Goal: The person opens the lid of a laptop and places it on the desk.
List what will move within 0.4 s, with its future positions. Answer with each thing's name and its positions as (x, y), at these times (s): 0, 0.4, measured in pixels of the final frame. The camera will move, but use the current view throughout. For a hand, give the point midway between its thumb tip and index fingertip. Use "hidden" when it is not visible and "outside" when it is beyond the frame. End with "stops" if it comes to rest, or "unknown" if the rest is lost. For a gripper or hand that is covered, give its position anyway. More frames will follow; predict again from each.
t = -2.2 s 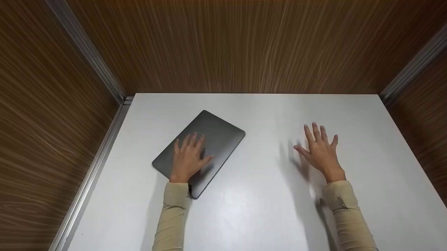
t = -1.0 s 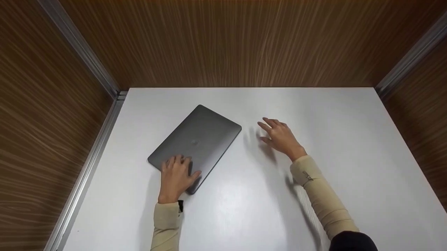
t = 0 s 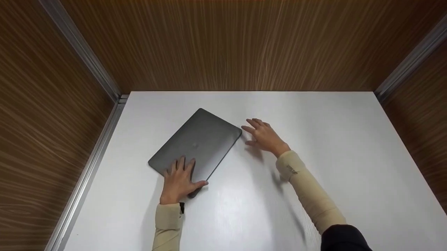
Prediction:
right hand: (248, 133) (239, 139)

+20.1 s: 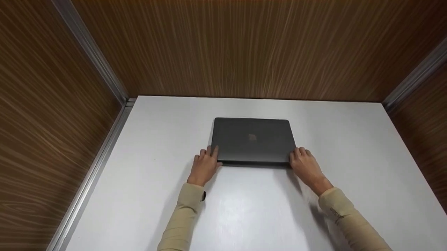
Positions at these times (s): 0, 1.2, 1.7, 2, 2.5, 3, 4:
left hand: (223, 154) (235, 190) stops
right hand: (300, 154) (299, 151) (298, 149) (299, 148) (299, 143) (300, 138) (301, 128)

